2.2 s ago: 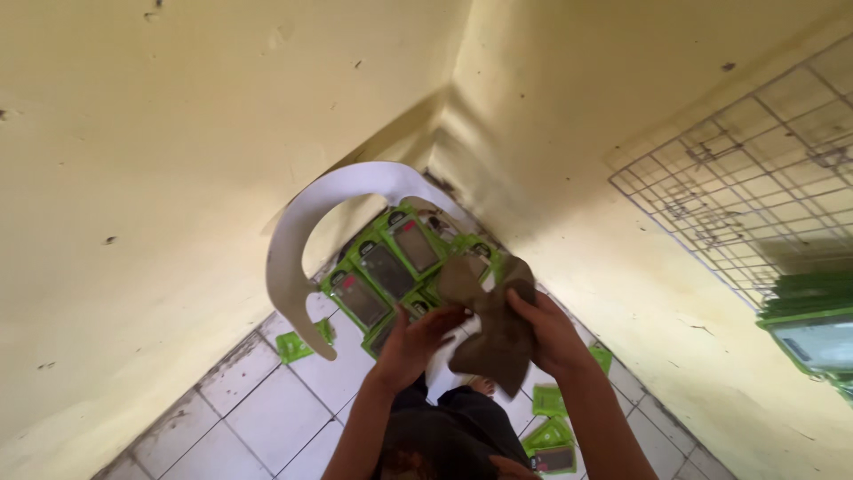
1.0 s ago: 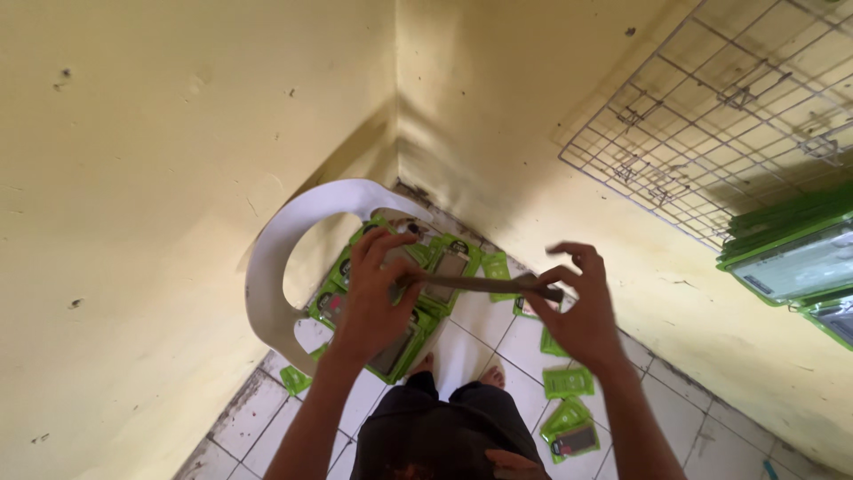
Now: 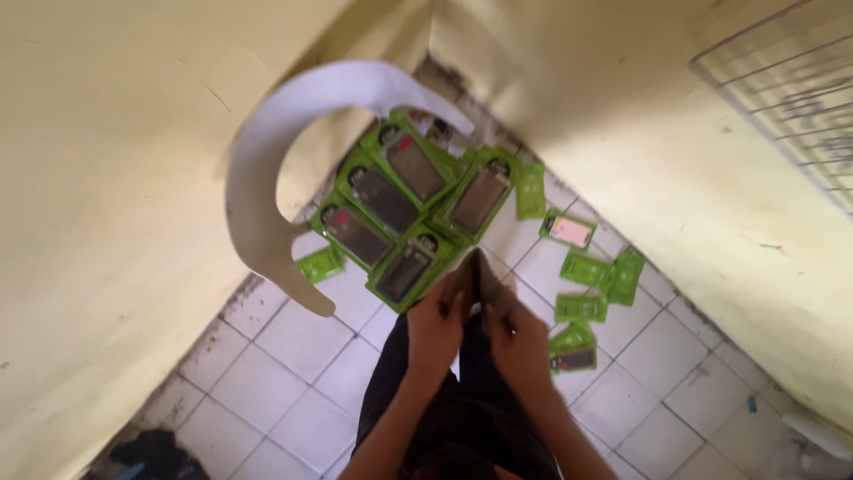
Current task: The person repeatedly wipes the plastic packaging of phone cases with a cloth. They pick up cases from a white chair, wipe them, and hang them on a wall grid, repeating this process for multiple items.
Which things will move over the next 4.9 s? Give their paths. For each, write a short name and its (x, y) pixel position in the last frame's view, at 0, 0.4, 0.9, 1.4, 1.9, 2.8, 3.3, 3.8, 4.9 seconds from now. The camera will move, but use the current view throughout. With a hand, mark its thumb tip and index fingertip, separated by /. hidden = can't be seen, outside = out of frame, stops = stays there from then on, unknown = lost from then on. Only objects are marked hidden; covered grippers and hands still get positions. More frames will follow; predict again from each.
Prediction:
brown cloth: (477, 287) (480, 286) (517, 296) (547, 288) (536, 335) (656, 351) (730, 289) (344, 389) (399, 223)
green-packaged gray phone case with red label: (413, 164) (413, 164) (429, 155) (418, 239) (486, 227) (594, 339) (534, 336) (337, 275) (399, 322)
left hand: (459, 293)/(452, 273) (457, 267)/(460, 267) (446, 163)/(398, 173) (415, 245)/(395, 207) (430, 282)/(456, 247) (642, 354)/(648, 260) (485, 317)/(545, 286) (265, 270)/(328, 236) (387, 317)/(378, 302)
right hand: (492, 308)/(497, 303) (483, 291)/(484, 281) (530, 289)/(525, 284) (550, 288)/(547, 270) (492, 366)/(464, 270) (628, 374)/(666, 296) (625, 326)/(675, 250) (381, 402)/(341, 341) (445, 248)/(450, 232)

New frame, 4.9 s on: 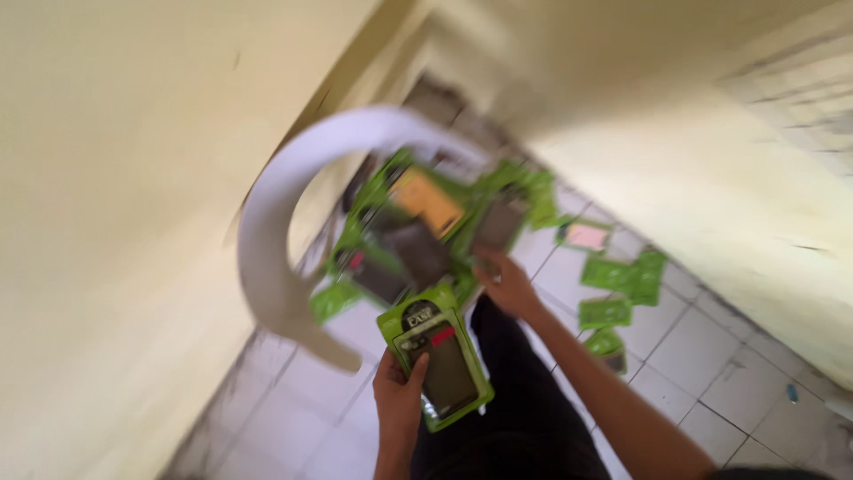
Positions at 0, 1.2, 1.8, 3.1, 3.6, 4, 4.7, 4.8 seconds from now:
brown cloth: (418, 251) (418, 251) (418, 251) (418, 251) (418, 251) (433, 221) (557, 307) (584, 312)
green-packaged gray phone case with red label: (439, 360) outside outside outside stops
left hand: (425, 358)/(414, 341) outside outside (698, 259)/(678, 243) (434, 291)/(416, 288) (439, 243)/(418, 243) (550, 347)/(549, 329) (520, 326)/(498, 305)
right hand: (477, 270)/(480, 251) outside outside (744, 335)/(789, 291) (527, 336)/(524, 325) (524, 353)/(520, 344) (586, 305)/(566, 297) (602, 309)/(585, 299)

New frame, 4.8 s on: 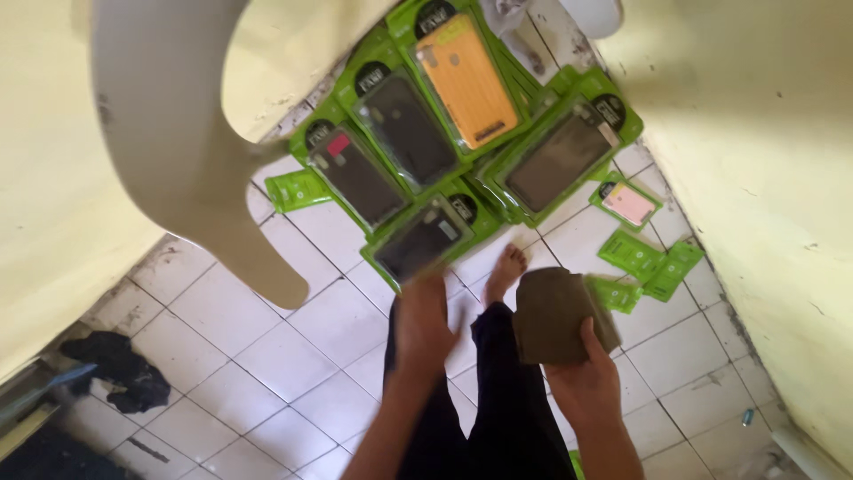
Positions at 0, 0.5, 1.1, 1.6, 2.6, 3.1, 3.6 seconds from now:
brown cloth: (562, 316) (579, 337) (567, 347) hidden hidden hidden hidden
green-packaged black phone case with white label: (424, 240) (419, 219) (423, 295) (543, 463) outside hidden hidden
left hand: (473, 308)/(455, 271) (416, 263)/(375, 215) (407, 332)/(412, 287) outside/(504, 441) unknown
right hand: (588, 320)/(568, 299) (600, 341)/(581, 325) (563, 359)/(561, 334) unknown

